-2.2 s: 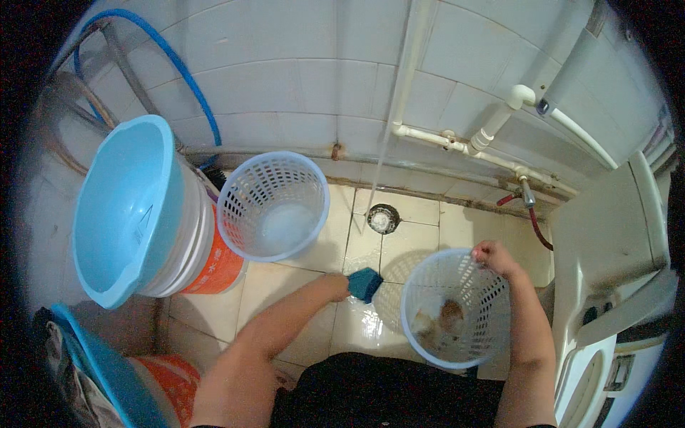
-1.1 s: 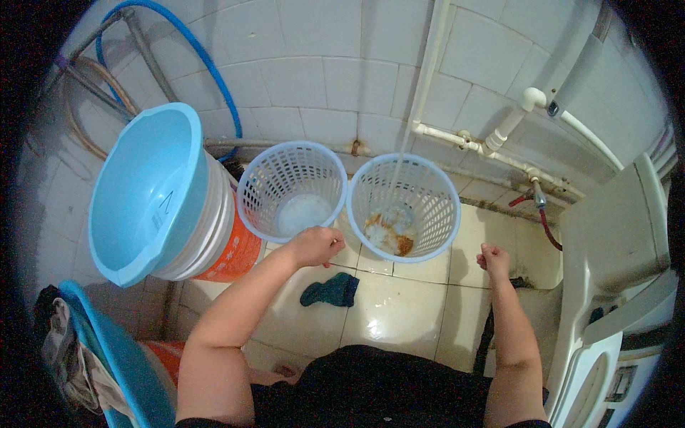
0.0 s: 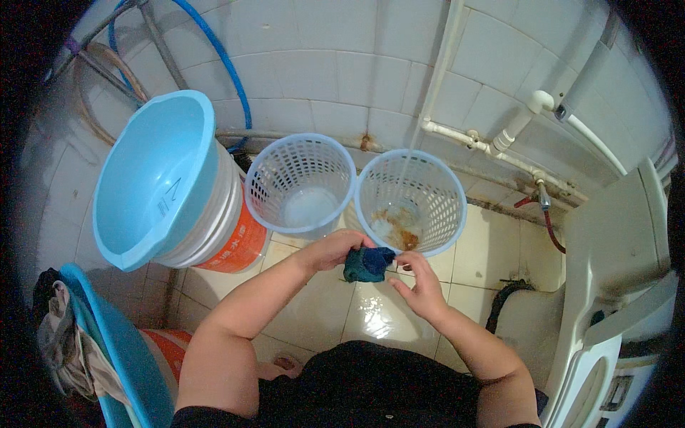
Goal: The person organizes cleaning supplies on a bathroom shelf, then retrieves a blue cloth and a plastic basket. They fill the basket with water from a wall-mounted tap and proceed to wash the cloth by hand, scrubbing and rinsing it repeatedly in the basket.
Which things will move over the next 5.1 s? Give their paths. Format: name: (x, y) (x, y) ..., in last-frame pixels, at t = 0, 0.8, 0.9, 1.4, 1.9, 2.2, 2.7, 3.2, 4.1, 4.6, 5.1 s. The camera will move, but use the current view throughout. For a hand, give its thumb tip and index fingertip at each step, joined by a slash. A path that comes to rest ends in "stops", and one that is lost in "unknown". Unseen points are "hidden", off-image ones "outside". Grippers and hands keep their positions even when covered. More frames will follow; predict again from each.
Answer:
light blue perforated plastic basket: (410, 204) (410, 204) (410, 204) (410, 204) (410, 204) (414, 219) (401, 218) (404, 217) (408, 235) (410, 236) (403, 224)
light blue perforated plastic basket: (302, 185) (302, 185) (302, 185) (302, 185) (302, 185) (302, 185) (302, 185) (301, 193) (205, 326) (199, 313) (199, 313)
teal and blue cleaning cloth: (367, 264) (428, 219) (426, 221) (420, 215) (430, 216) (402, 264) (402, 242) (408, 250) (415, 254) (407, 254) (406, 235)
left hand: (364, 245)/(373, 252) (422, 227)/(421, 210) (420, 225)/(419, 212) (423, 246)/(427, 233) (380, 216)/(365, 192) (377, 224)/(357, 193) (364, 232)/(356, 221) (299, 232)/(308, 235) (226, 369)/(235, 364) (354, 261)/(333, 247) (366, 212)/(364, 203)
right hand: (393, 281)/(398, 259) (451, 216)/(441, 215) (438, 226)/(430, 222) (427, 210)/(418, 203) (419, 215)/(414, 208) (394, 260)/(390, 251) (394, 249)/(395, 245) (404, 255)/(404, 251) (404, 259)/(400, 252) (394, 257)/(392, 252) (397, 239)/(396, 233)

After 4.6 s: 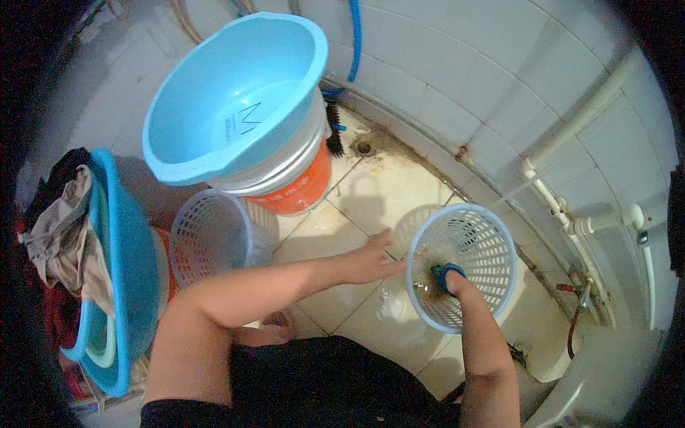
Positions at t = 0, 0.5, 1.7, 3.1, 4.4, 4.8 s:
teal and blue cleaning cloth: (445, 276) (452, 257) (428, 293) (459, 263) (447, 261) (427, 289)
left hand: (400, 265)/(386, 239) (432, 222)/(433, 211) (441, 223)/(440, 212) (428, 236)/(427, 229) (439, 216)/(445, 200) (443, 217)/(449, 202)
right hand: (432, 273)/(432, 265) (442, 254)/(443, 248) (416, 272)/(412, 270) (440, 275)/(444, 273) (432, 260)/(433, 245) (420, 283)/(419, 280)

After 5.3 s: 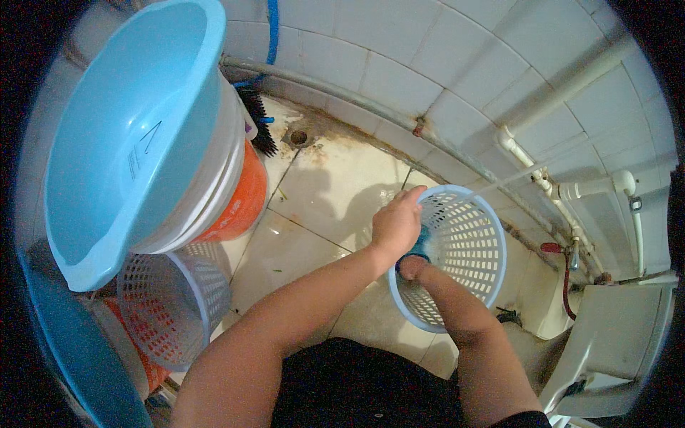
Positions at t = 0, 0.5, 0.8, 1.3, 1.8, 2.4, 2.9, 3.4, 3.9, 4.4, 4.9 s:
teal and blue cleaning cloth: (418, 245) (429, 243) (408, 258) (410, 262) (437, 264) (430, 250) (423, 233) (422, 250) (425, 235) (430, 232) (432, 237)
left hand: (416, 206)/(421, 188) (419, 208)/(424, 191) (420, 209)/(424, 191) (426, 211)/(431, 195) (426, 220)/(432, 203) (423, 225)/(428, 204) (406, 221)/(400, 196) (416, 211)/(416, 193) stops
right hand: (406, 270)/(406, 265) (414, 249)/(415, 237) (400, 268)/(398, 260) (399, 286)/(397, 282) (427, 278)/(427, 275) (417, 277)/(417, 274) (408, 234)/(408, 227) (413, 268)/(412, 263) (397, 263)/(395, 255) (415, 256)/(414, 250) (424, 262)/(425, 261)

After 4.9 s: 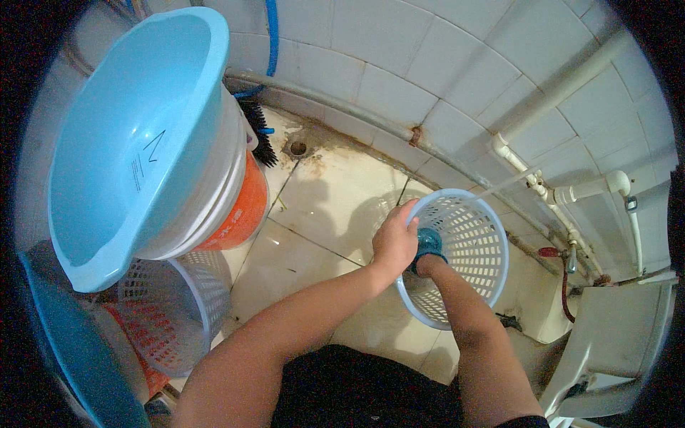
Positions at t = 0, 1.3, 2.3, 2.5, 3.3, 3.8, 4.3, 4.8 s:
teal and blue cleaning cloth: (428, 244) (423, 242) (419, 241) (413, 257) (412, 252) (429, 247) (407, 283) (427, 265)
right hand: (422, 269)/(423, 268) (409, 269)/(409, 264) (406, 262)/(403, 258) (397, 271)/(391, 262) (403, 274)/(400, 266) (420, 270)/(422, 263) (390, 264)/(385, 263) (416, 287)/(417, 282)

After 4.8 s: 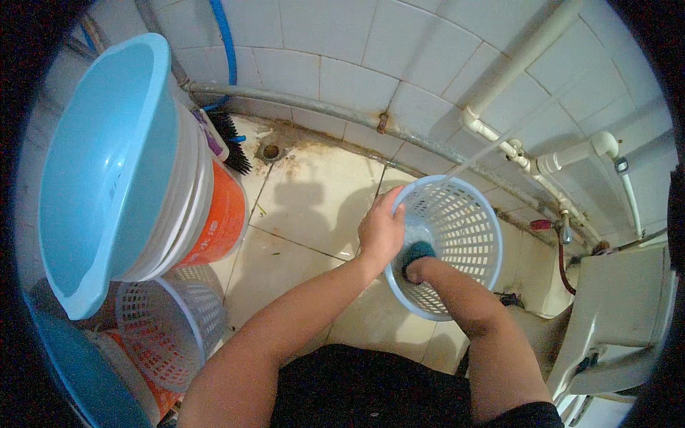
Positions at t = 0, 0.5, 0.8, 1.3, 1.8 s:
teal and blue cleaning cloth: (418, 254) (423, 239) (406, 254) (410, 261) (406, 261)
right hand: (410, 277)/(410, 272) (413, 261)/(414, 255) (395, 272)/(392, 263) (399, 277)/(399, 268) (386, 273)/(381, 258)

